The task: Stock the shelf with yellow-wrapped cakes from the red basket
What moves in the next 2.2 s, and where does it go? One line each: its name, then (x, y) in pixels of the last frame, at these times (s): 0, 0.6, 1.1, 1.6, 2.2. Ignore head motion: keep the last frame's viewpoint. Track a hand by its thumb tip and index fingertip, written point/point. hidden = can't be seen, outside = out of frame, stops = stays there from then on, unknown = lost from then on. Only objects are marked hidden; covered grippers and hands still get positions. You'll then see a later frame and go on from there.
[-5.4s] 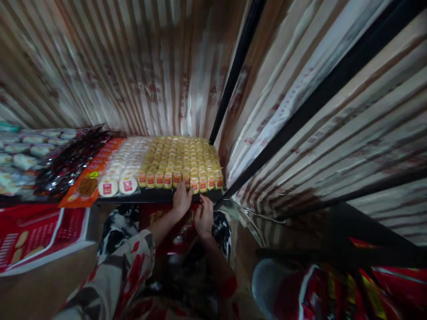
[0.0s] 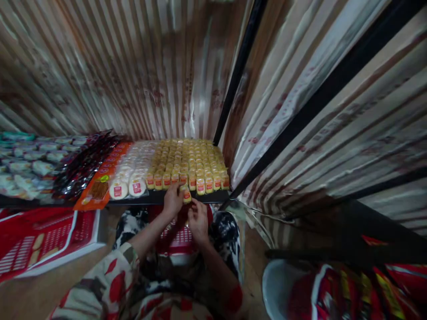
yellow-wrapped cake with red label: (185, 193) (192, 188) stops
left hand: (182, 191)/(184, 185) (189, 185)/(193, 178) (189, 186)/(192, 179) (190, 190)/(189, 180) (192, 188)/(191, 180)
right hand: (192, 210)/(191, 200) (200, 202)/(201, 187) stops

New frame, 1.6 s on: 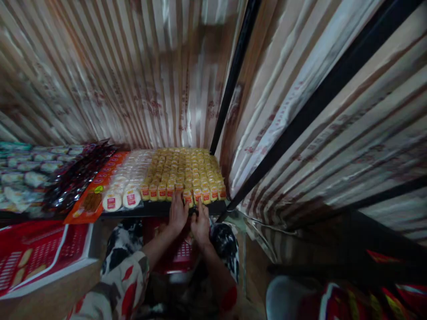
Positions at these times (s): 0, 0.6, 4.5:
left hand: (186, 201)/(184, 191) (188, 199)/(187, 190) (170, 246)/(176, 238)

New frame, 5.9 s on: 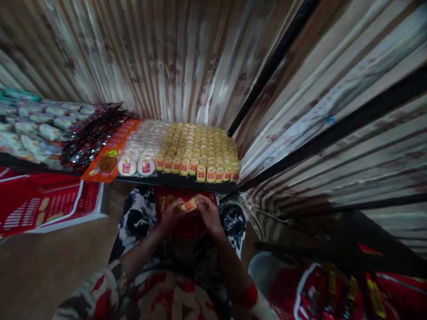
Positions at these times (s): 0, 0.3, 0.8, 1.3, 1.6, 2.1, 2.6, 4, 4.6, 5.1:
yellow-wrapped cake with red label: (189, 205) (190, 200) (186, 180) (192, 174) (192, 172) stops
left hand: (188, 212)/(185, 205) (190, 208)/(189, 204) (185, 186)/(183, 183) (191, 179)/(188, 176) (191, 178)/(188, 177) stops
right hand: (197, 202)/(196, 197) (195, 193)/(193, 189) (198, 180)/(196, 170) (199, 181)/(197, 171) (199, 181)/(198, 175) stops

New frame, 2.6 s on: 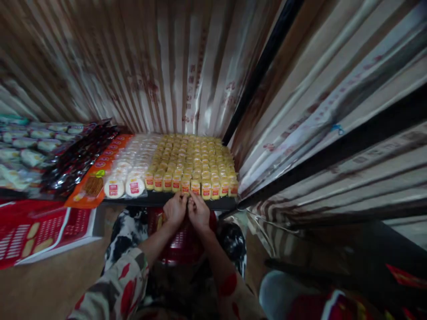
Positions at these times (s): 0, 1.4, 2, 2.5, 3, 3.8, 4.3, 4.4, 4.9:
yellow-wrapped cake with red label: hidden hidden hidden hidden (181, 234) (179, 231) (179, 217) (176, 215) (174, 214)

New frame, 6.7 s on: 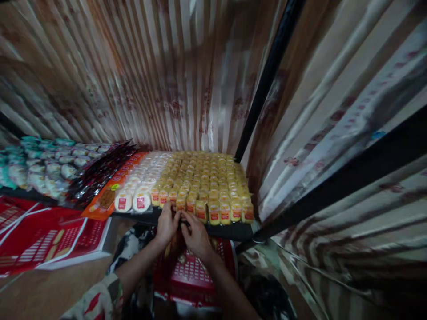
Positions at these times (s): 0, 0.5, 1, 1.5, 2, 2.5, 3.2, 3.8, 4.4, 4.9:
yellow-wrapped cake with red label: (173, 204) (172, 206) (171, 205) hidden hidden hidden hidden (178, 217) stops
left hand: (178, 211)/(176, 208) (178, 212)/(176, 207) (177, 220)/(179, 217) (185, 220)/(192, 204) (189, 221)/(192, 207) (189, 221)/(190, 215) (182, 219)/(187, 205) (177, 215)/(178, 198) (172, 215)/(175, 200) (171, 213)/(174, 197)
right hand: (184, 226)/(179, 211) (184, 228)/(178, 214) (197, 225)/(192, 217) (205, 228)/(202, 217) (172, 181)/(173, 173) unknown

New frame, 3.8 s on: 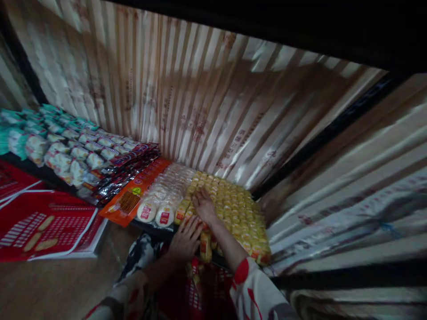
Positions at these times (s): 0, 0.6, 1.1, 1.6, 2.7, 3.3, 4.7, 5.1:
yellow-wrapped cake with red label: (206, 247) (206, 247) (206, 247) (206, 247) (204, 246) (202, 248) (195, 229) (195, 227)
left hand: (201, 242)/(203, 225) (194, 241)/(199, 226) (194, 239)/(200, 223) (195, 238)/(202, 223) (193, 239)/(201, 225) (193, 247)/(200, 232) (190, 231)/(188, 231) (192, 233)/(191, 233)
right hand: (194, 197)/(195, 191) (189, 200)/(192, 192) (190, 193)/(195, 185) (196, 185)/(200, 179) (213, 230)/(212, 223) (209, 260)/(207, 246) (200, 250)/(199, 231) (202, 249)/(206, 229)

